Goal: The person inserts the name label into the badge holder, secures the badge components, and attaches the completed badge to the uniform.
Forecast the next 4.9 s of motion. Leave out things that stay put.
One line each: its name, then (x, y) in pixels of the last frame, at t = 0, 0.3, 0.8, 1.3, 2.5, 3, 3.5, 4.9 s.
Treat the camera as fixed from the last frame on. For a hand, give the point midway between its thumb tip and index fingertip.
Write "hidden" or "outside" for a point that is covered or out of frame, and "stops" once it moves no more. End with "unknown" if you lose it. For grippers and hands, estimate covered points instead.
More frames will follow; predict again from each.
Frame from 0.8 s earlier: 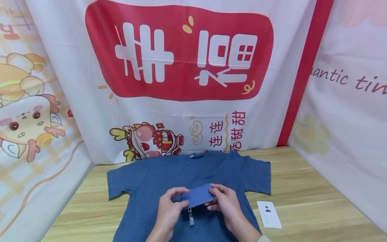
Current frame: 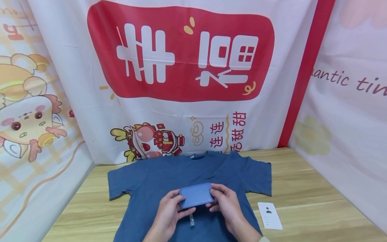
blue badge holder frame with clear window: (197, 196) (197, 196) (197, 196) (196, 197) (196, 197) (197, 198) (190, 197) (188, 194)
solid blue badge back cover: (197, 196) (197, 195) (197, 196) (198, 196) (199, 196) (200, 196) (205, 195) (218, 189)
left hand: (181, 191) (183, 192) (183, 192) (184, 191) (178, 186) (178, 186) (174, 186) (170, 184)
right hand: (207, 187) (205, 186) (205, 188) (205, 188) (206, 188) (207, 188) (212, 186) (225, 181)

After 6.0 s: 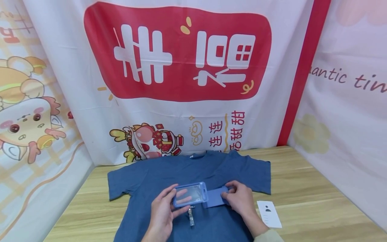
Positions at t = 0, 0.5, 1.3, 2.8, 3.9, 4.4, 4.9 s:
blue badge holder frame with clear window: (190, 195) (192, 196) (194, 197) (197, 200) (198, 202) (197, 201) (192, 200)
white printed name card: (269, 214) (269, 214) (269, 214) (268, 210) (264, 208) (262, 207) (261, 206)
left hand: (172, 185) (175, 186) (176, 187) (180, 189) (182, 190) (181, 190) (177, 190)
right hand: (221, 190) (221, 192) (223, 192) (263, 200) (261, 200) stops

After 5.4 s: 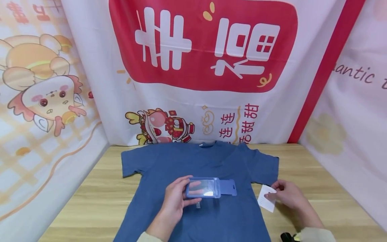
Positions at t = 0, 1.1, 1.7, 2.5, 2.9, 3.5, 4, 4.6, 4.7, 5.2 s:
blue badge holder frame with clear window: (203, 188) (204, 188) (205, 189) (205, 190) (204, 189) (206, 190) (207, 192) (205, 192) (204, 192) (210, 193)
white printed name card: (267, 198) (262, 186) (244, 180) (235, 188) (234, 184) (225, 190) (223, 193) (219, 192) (218, 192) (215, 193)
left hand: (187, 177) (187, 177) (188, 178) (188, 179) (188, 178) (191, 178) (193, 179) (196, 179) stops
right hand: (265, 192) (260, 177) (248, 173) (237, 181) (237, 178) (227, 181) (221, 185) (219, 183) (219, 183) (217, 186)

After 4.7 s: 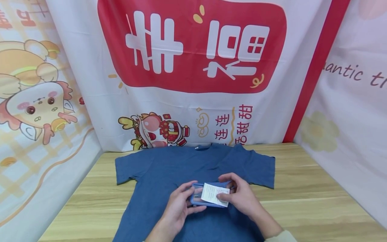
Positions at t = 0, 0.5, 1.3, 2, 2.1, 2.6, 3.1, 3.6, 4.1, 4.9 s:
blue badge holder frame with clear window: (201, 195) (206, 196) stops
white printed name card: (215, 195) (212, 196) (210, 197) (206, 195) stops

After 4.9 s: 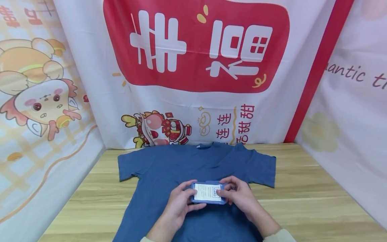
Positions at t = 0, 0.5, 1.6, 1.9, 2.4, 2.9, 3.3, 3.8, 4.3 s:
blue badge holder frame with clear window: (209, 194) (206, 192) (202, 189) stops
solid blue badge back cover: (213, 182) (213, 182) (224, 187) (223, 186) (223, 181) (227, 175) (228, 175) (220, 185) (221, 185)
white printed name card: (207, 193) (206, 191) (201, 188) (201, 188) (200, 188) (200, 188) stops
left hand: (193, 185) (190, 183) (186, 180) stops
right hand: (215, 186) (218, 183) (226, 186) (225, 184) (229, 177) (234, 171) (235, 171) (225, 178) (227, 178)

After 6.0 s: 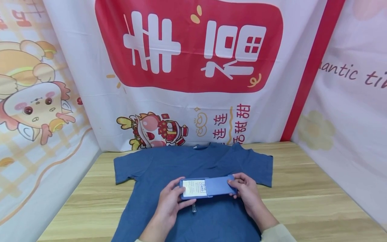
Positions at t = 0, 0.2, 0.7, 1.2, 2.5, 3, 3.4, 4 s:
solid blue badge back cover: (220, 186) (220, 186) (219, 186) (213, 188) (208, 189) stops
right hand: (226, 179) (226, 179) (225, 179) (220, 182) (218, 182) stops

